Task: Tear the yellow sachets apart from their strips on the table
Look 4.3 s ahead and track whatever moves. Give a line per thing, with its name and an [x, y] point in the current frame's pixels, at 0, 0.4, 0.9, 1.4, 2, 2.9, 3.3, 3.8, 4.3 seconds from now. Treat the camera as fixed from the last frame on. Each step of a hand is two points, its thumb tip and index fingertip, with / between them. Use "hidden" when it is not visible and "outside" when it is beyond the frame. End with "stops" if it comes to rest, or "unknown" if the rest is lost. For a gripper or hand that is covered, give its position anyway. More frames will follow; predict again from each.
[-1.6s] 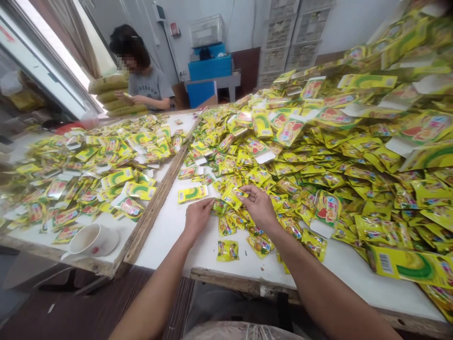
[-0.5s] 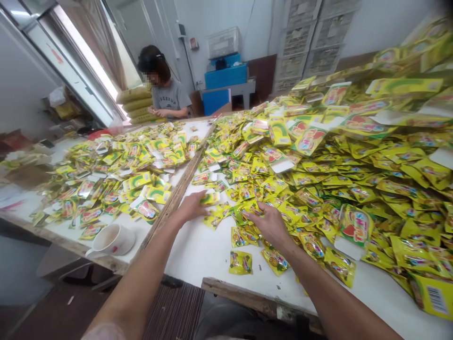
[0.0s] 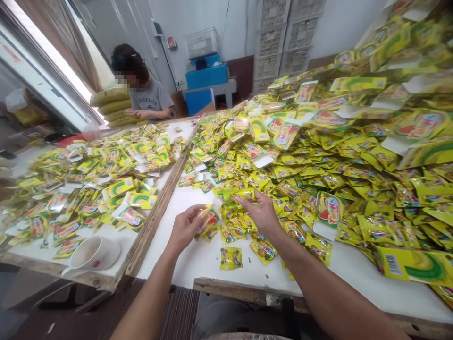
yellow watermelon-print carton: [207, 220] [213, 224] [218, 229] [218, 231] [213, 231] hidden hidden hidden hidden
yellow watermelon-print carton: hidden hidden hidden [190, 180] [190, 180] [191, 176] [205, 192] [183, 216] [184, 213]
bunch of yellow sachets: [242, 195] [247, 196] [234, 206] [230, 209] [223, 212] hidden hidden hidden hidden
left hand: [206, 214]/[207, 208] [212, 218]/[210, 210] [219, 220]/[219, 212] [221, 219]/[219, 211] [216, 217]/[215, 210] [191, 177]/[184, 165] [206, 198]/[204, 194] [187, 209]/[184, 205] [188, 220]/[181, 213]
right hand: [236, 198]/[241, 202] [239, 195]/[241, 191] [229, 206]/[232, 205] [227, 212]/[228, 210] [225, 214]/[227, 218] [228, 208]/[227, 209] [230, 207]/[230, 210] [207, 200]/[208, 200] [215, 203]/[216, 194]

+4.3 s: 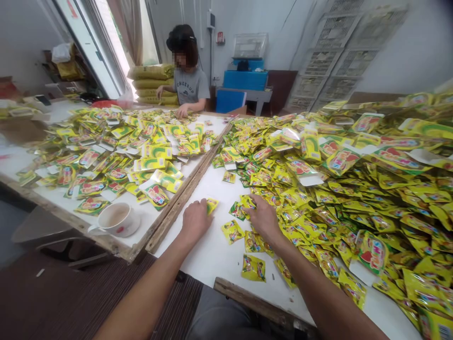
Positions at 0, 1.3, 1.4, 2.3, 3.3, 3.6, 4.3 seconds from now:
yellow watermelon-print carton: [210, 206] [215, 223] [216, 224] [234, 237] [246, 234] [246, 235] hidden
bunch of yellow and green sachets: [248, 202] [242, 199] [235, 206] [249, 218] [256, 214] hidden hidden
left hand: [212, 214]/[206, 205] [218, 216]/[213, 210] [219, 216]/[215, 209] [239, 225]/[236, 218] [249, 221]/[243, 213] [253, 221]/[245, 213] [210, 173]/[200, 151]
right hand: [245, 206]/[247, 196] [248, 204]/[244, 196] [245, 207]/[242, 200] [249, 221]/[252, 224] [259, 218]/[257, 211] [255, 223]/[253, 214] [273, 210]/[264, 191]

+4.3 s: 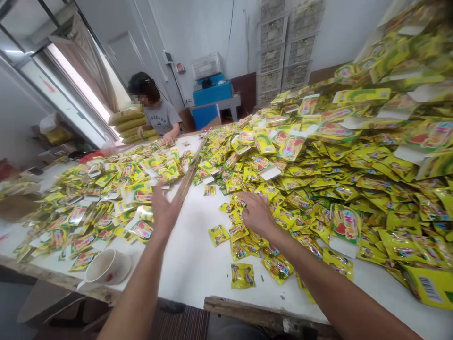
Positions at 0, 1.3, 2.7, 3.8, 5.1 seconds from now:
bunch of yellow sachets: [239, 203] [253, 211] [257, 211] stops
left hand: [180, 197]/[166, 180] [251, 214]/[246, 219] [253, 213]/[249, 211] [233, 192]/[230, 177] [254, 209]/[246, 216]
right hand: [246, 212]/[235, 197] [257, 212]/[260, 215] [262, 208]/[267, 212] [264, 209]/[265, 212] [260, 211]/[270, 218]

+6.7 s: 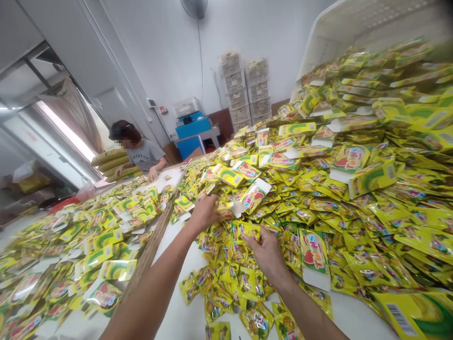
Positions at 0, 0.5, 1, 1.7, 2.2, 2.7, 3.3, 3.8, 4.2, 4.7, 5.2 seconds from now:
yellow watermelon-print carton: [225, 207] [214, 267] [217, 287] [213, 292] [206, 295] [200, 303] [201, 298] [202, 290] hidden hidden hidden
yellow watermelon-print carton: [253, 196] [272, 227] stops
bunch of yellow sachets: [248, 231] [238, 240] [229, 255] [223, 264] [217, 266] [212, 274] hidden hidden hidden hidden hidden
left hand: [222, 218]/[220, 206] [214, 264]/[214, 260] [221, 279]/[220, 265] [215, 281]/[218, 273] [207, 282]/[210, 272] [204, 285]/[208, 279] [204, 283]/[209, 279] [209, 296]/[211, 281] [145, 238]/[134, 226] [201, 250]/[204, 245] [197, 260]/[192, 259]
right hand: [244, 233]/[244, 231] [236, 245]/[233, 233] [226, 255]/[232, 258] [223, 266]/[225, 265] [221, 275]/[225, 269] [214, 282]/[216, 281] [201, 302]/[207, 306] [207, 283]/[211, 286] [218, 259]/[217, 248] [223, 262]/[206, 251] [220, 253]/[213, 248]

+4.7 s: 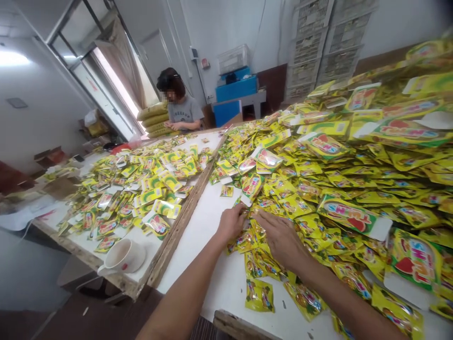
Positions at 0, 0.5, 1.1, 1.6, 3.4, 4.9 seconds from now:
yellow watermelon-print carton: [251, 188] [251, 188] [251, 188] [251, 188] [231, 226] [254, 240]
bunch of yellow sachets: [251, 216] [253, 218] [259, 234] [292, 219] [282, 220] [272, 225]
left hand: [244, 215]/[247, 211] [246, 223]/[236, 220] [271, 244]/[258, 235] [261, 220]/[250, 220] [227, 225]/[216, 222] [259, 241]/[249, 228]
right hand: [270, 233]/[252, 217] [268, 224]/[260, 217] [267, 234]/[265, 235] [291, 218]/[287, 217] [282, 224]/[281, 223] [276, 227]/[275, 223]

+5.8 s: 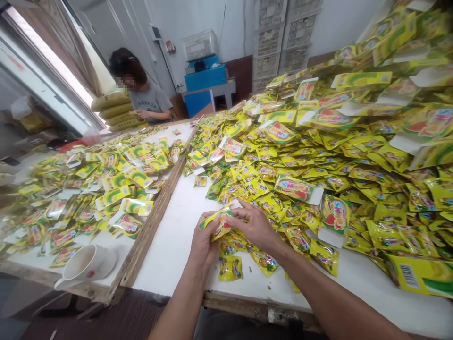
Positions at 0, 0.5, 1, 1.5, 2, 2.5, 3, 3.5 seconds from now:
bunch of yellow sachets: hidden hidden hidden [252, 196] [247, 199] [238, 208] [239, 209] [238, 204]
left hand: [220, 218]/[217, 216] [214, 211]/[209, 207] [165, 181]/[156, 178] [217, 192]/[216, 188] [214, 194]/[213, 194] [234, 216]/[232, 208] [237, 207]/[233, 210] [233, 202]/[225, 204]
right hand: [227, 215]/[224, 220] [227, 218]/[222, 202] [259, 194]/[249, 190] [250, 195]/[247, 195] [243, 201]/[245, 194] [240, 208]/[240, 201] [239, 208]/[242, 199] [237, 204]/[242, 201]

